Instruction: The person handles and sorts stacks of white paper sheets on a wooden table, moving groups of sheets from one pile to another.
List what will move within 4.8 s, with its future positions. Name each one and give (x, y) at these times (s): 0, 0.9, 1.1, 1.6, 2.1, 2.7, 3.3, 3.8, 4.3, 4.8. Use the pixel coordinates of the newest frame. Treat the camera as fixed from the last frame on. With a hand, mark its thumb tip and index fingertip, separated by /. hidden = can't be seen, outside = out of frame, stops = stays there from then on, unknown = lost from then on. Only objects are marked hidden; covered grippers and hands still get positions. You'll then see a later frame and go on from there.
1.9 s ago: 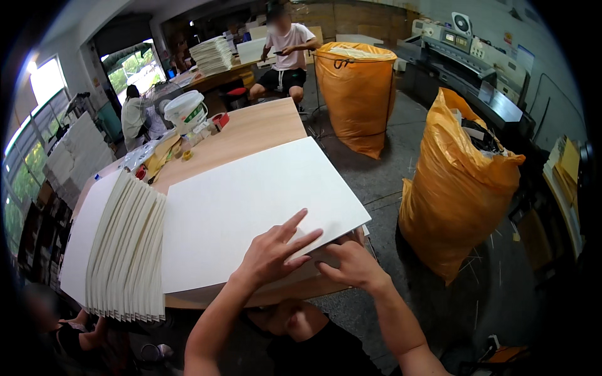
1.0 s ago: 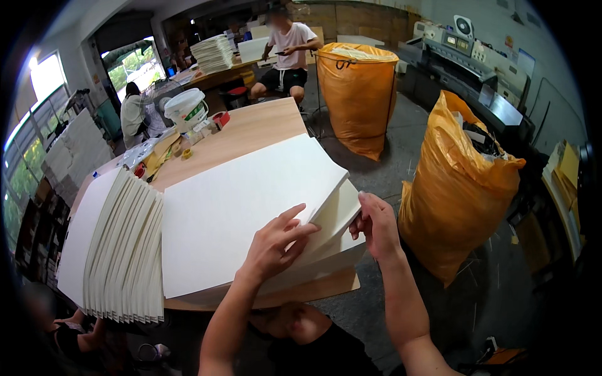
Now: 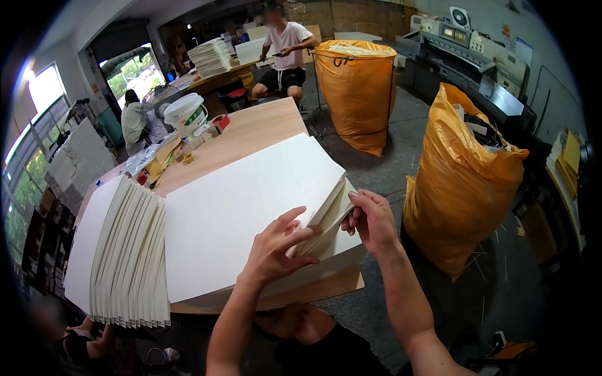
left hand: (311, 252)/(315, 230) (304, 242)/(314, 226) (307, 246)/(317, 231) (314, 255)/(327, 233) (318, 249)/(322, 223) (308, 237)/(323, 227) (315, 249)/(324, 229) (316, 251)/(327, 231) (314, 247)/(325, 227) (316, 255)/(325, 233)
right hand: (353, 192)/(358, 212) (350, 198)/(356, 217) (353, 192)/(359, 211) (332, 260)/(330, 240) (379, 228)/(387, 234) (355, 200)/(362, 219) (360, 200)/(366, 218) (359, 199)/(362, 218) (366, 201)/(368, 220) (357, 198)/(363, 216)

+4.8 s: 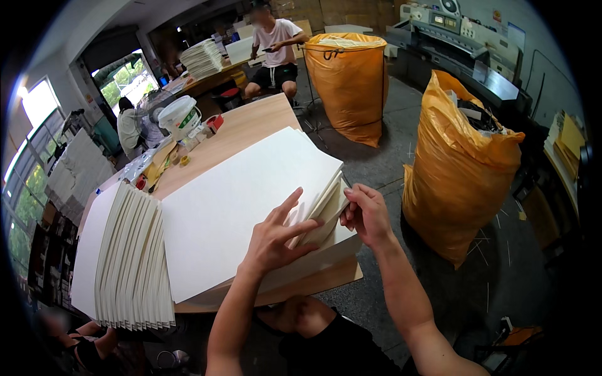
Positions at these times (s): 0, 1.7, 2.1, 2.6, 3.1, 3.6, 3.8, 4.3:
batch of white paper sheets: (250, 207) (242, 209) (266, 216) (253, 217) (84, 239) (95, 254) (92, 251) (90, 247)
left hand: (312, 247)/(318, 224) (180, 286)/(174, 277) (209, 324)/(191, 316) (213, 300)/(205, 281) (97, 326)/(90, 315) (85, 309)/(89, 302) (84, 304)/(85, 296) (129, 332)/(124, 324)
right hand: (349, 188)/(356, 205) (323, 263)/(327, 222) (329, 249)/(334, 225) (324, 255)/(327, 227) (112, 245)/(114, 239) (98, 241)/(104, 243) (105, 250)/(111, 248) (380, 204)/(368, 199)

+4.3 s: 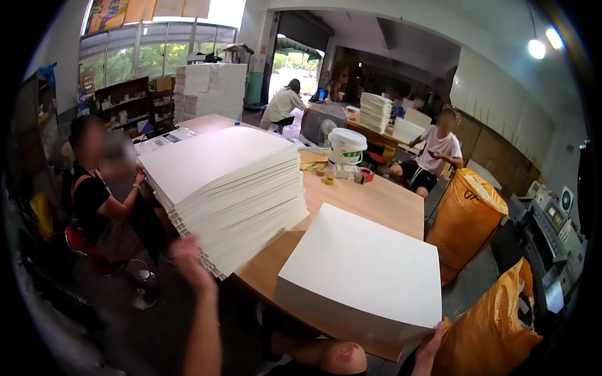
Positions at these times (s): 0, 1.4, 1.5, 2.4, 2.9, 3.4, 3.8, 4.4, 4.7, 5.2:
batch of white paper sheets: (365, 263) (365, 263) (365, 263) (389, 272) (383, 270) (388, 270) (388, 269) (388, 270) (381, 267) (377, 264)
left hand: (190, 247)/(190, 236) (405, 312)/(406, 311) (406, 313)/(406, 313) (405, 321)/(415, 301) (399, 300)/(415, 295) (403, 315)/(414, 299) (402, 317)/(413, 305) (401, 317)/(417, 301) (400, 326)/(424, 315) (404, 316)/(419, 296)
right hand: (440, 324)/(434, 317) (444, 324)/(445, 317) (442, 327)/(434, 322) (456, 295)/(450, 308) (446, 294)/(440, 308) (450, 295)/(444, 309) (452, 294)/(447, 308) (458, 304)/(450, 318) (398, 336)/(401, 322) (438, 327)/(439, 333)

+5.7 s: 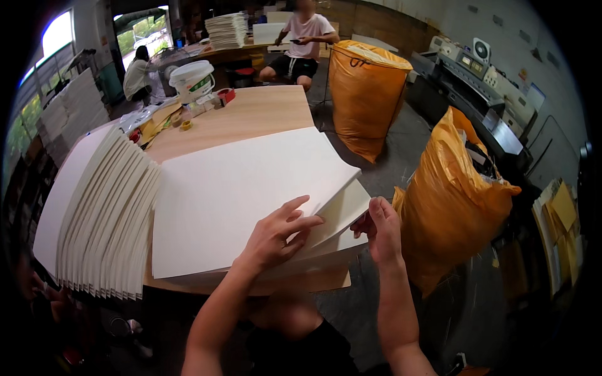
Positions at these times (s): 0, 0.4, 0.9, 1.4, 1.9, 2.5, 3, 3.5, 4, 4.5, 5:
batch of white paper sheets: (252, 199) (257, 196) (261, 195) (260, 195) (257, 196) (262, 197) (261, 197) (263, 198) stops
left hand: (308, 236)/(319, 222) (316, 251)/(320, 225) (308, 242)/(315, 227) (305, 239)/(316, 220) (308, 235)/(321, 219) (312, 251)/(331, 232) (318, 241)/(328, 209) (311, 233)/(331, 223) (320, 249)/(328, 224) (309, 236)/(328, 225) (313, 245)/(327, 229)
right hand: (370, 197)/(369, 215) (363, 196)/(365, 213) (362, 193)/(364, 213) (359, 197)/(362, 217) (359, 201)/(363, 220) (329, 254)/(328, 237) (361, 240)/(367, 238) (363, 203)/(364, 223) (365, 202)/(365, 221) (360, 207)/(363, 225) (367, 208)/(368, 226)

